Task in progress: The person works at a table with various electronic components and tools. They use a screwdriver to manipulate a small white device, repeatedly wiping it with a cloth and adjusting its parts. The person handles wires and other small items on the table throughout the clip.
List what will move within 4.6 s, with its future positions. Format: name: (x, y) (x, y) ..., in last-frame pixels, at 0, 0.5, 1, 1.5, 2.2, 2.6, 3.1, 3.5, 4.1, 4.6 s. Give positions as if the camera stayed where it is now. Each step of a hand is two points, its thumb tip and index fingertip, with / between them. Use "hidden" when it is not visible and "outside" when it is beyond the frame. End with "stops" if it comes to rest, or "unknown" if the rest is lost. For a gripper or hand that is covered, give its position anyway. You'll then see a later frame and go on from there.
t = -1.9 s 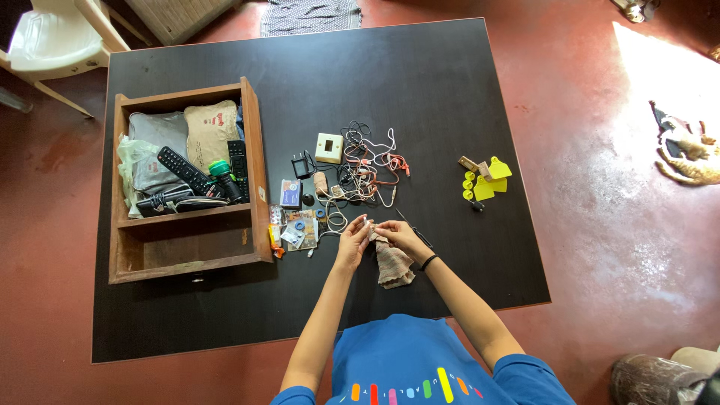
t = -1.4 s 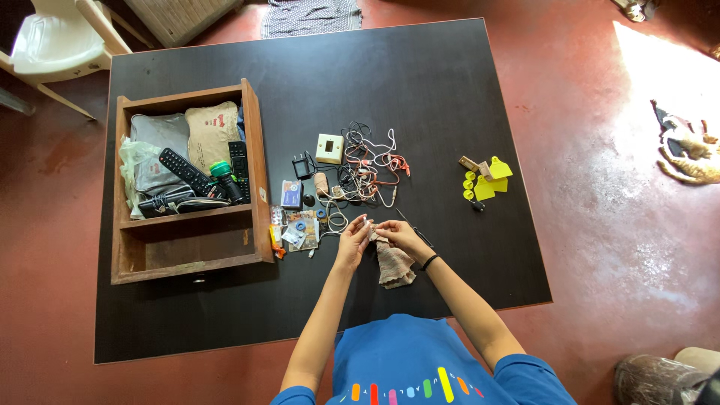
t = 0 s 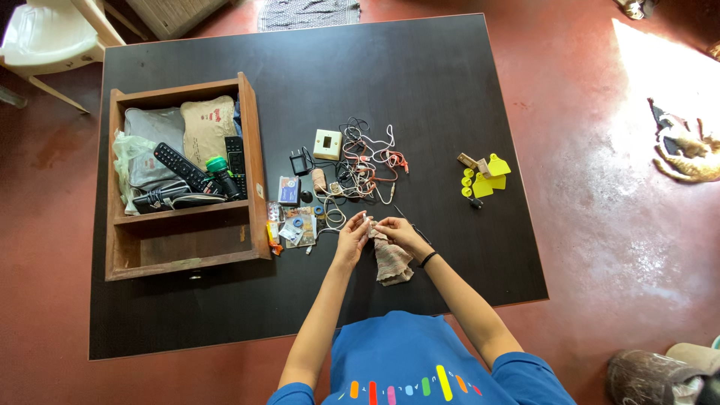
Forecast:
small white plastic device: (367, 222) (354, 232) (349, 243) (353, 247) (359, 247) (365, 247) (366, 249) (366, 250) (369, 246) (376, 242)
left hand: (366, 221)/(365, 213) (353, 233)/(351, 223) (342, 239)/(342, 235) (348, 242)/(348, 237) (352, 242)/(354, 237) (360, 242)/(361, 238) (360, 243)/(362, 238) (360, 244)/(362, 239) (365, 240)/(366, 234) (370, 237)/(370, 230)
right hand: (377, 227)/(376, 229) (401, 232)/(396, 229) (383, 235)/(384, 233) (373, 232)/(372, 234) (383, 228)/(383, 226) (414, 227)/(414, 225) (419, 226)/(417, 223) (428, 227)/(427, 222) (398, 231)/(395, 228) (387, 239)/(383, 235)

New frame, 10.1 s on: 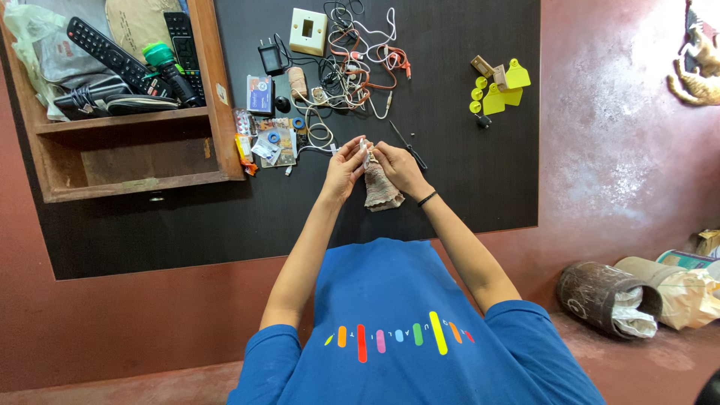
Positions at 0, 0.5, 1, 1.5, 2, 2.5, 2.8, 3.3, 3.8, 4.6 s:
left hand: (363, 150)/(364, 138) (363, 150)/(364, 138) (364, 148)/(364, 137) (363, 145)/(363, 136) (355, 140)/(356, 130) (353, 139)/(354, 128) (353, 140)/(355, 129) stops
right hand: (373, 152)/(377, 156) (376, 155)/(374, 149) (400, 135)/(398, 138) (411, 135)/(413, 131) (385, 142)/(382, 140) (375, 145)/(371, 143) (373, 145)/(371, 143) (372, 145)/(373, 146) (373, 147)/(376, 149) (375, 153)/(378, 153)

